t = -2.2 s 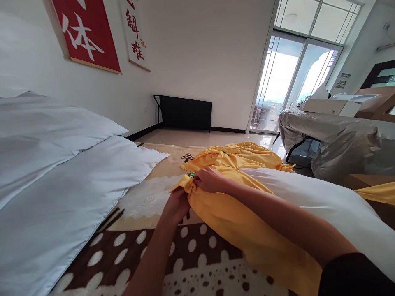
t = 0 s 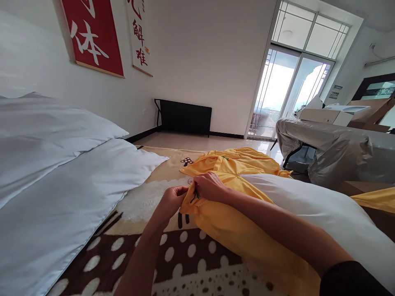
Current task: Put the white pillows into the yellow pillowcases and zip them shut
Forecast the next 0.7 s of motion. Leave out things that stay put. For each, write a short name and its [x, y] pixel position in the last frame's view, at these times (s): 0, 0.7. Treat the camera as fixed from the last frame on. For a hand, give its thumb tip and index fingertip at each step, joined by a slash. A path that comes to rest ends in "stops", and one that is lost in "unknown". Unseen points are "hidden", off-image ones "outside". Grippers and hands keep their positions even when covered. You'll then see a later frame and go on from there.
yellow pillowcase with carrot print: [238, 230] [234, 222]
left hand: [196, 195]/[195, 192] [190, 185]/[191, 184]

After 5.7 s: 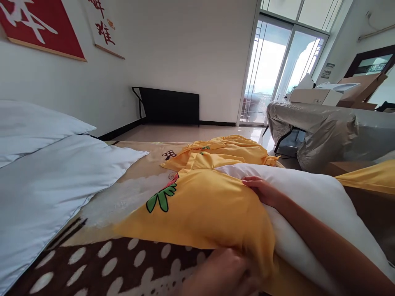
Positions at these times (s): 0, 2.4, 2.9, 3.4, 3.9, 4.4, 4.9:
yellow pillowcase with carrot print: [213, 210] [188, 220] [182, 200] [184, 198] [187, 194] [183, 200] [179, 215]
white pillow: [309, 214] [291, 214] [304, 187] [321, 187] [308, 181] [306, 180] [370, 199]
left hand: [256, 272]/[252, 285] [154, 199]/[159, 208] [115, 189]/[139, 183] [122, 184]/[115, 166] [132, 188]/[127, 174] [125, 176]/[132, 167] [108, 203]/[105, 198]
right hand: [242, 183]/[242, 183] [237, 155]/[247, 156] [268, 156]/[268, 149] [269, 140]/[256, 137] [279, 134]/[272, 130] [272, 167]/[257, 161] [115, 152]/[138, 151]

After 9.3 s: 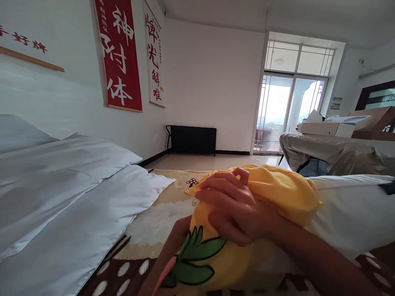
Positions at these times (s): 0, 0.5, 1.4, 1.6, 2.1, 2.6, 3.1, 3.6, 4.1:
yellow pillowcase with carrot print: [241, 243] [235, 237] [232, 234] [230, 227] [227, 206] [237, 211] [236, 209] [233, 209] [239, 213]
white pillow: [336, 218] [333, 216] [327, 212] [339, 224] [330, 206] [358, 222] [364, 223] [340, 207] [341, 207]
right hand: [214, 216]/[203, 203] [216, 209]/[213, 209] [215, 207]/[209, 204] [242, 180]/[247, 187] [247, 158]/[255, 160] [270, 152]/[278, 160] [324, 194]/[320, 189] [290, 161]/[283, 157] [300, 166]/[290, 168]

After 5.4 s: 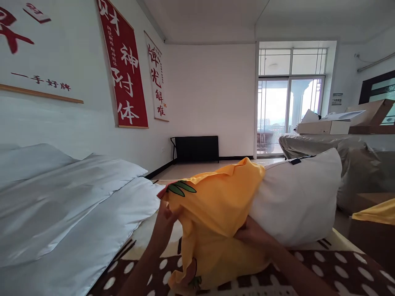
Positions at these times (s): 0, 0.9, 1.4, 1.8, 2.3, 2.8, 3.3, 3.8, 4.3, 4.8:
yellow pillowcase with carrot print: [213, 218] [212, 217] [218, 216] [221, 215] [222, 222] [213, 221] [198, 195] [198, 197] [199, 196] [208, 193]
white pillow: [290, 201] [297, 203] [301, 203] [305, 202] [310, 214] [305, 220] [293, 217] [295, 215] [284, 213] [282, 211]
left hand: [186, 203]/[180, 194] [190, 236]/[191, 240] [176, 197]/[176, 182] [205, 190]/[195, 191] [197, 200]/[199, 203] [199, 190]/[203, 191] [180, 166]/[181, 165] [249, 199]/[255, 186] [242, 172]/[246, 165] [263, 182]/[264, 180]
right hand: [232, 239]/[224, 222] [265, 180]/[261, 175] [270, 183]/[264, 178] [277, 191]/[268, 188] [249, 179]/[243, 178] [263, 161]/[265, 165] [259, 157]/[263, 163] [259, 162]/[256, 151] [262, 203]/[253, 180] [253, 189]/[250, 185]

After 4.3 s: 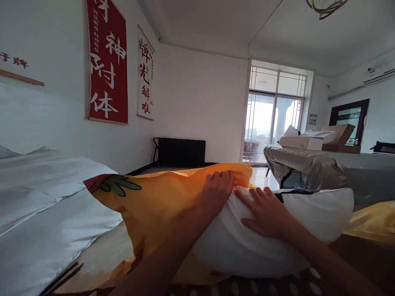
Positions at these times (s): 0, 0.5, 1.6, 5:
yellow pillowcase with carrot print: [173, 210] [186, 204] [182, 208] [213, 200]
white pillow: [265, 230] [264, 227] [264, 229] [202, 265]
left hand: [226, 183]/[230, 175] [246, 193]/[248, 191] [201, 225]/[207, 222] unknown
right hand: [243, 218]/[236, 192] [236, 201]/[233, 196] [239, 199]/[240, 200] [238, 225]/[239, 231]

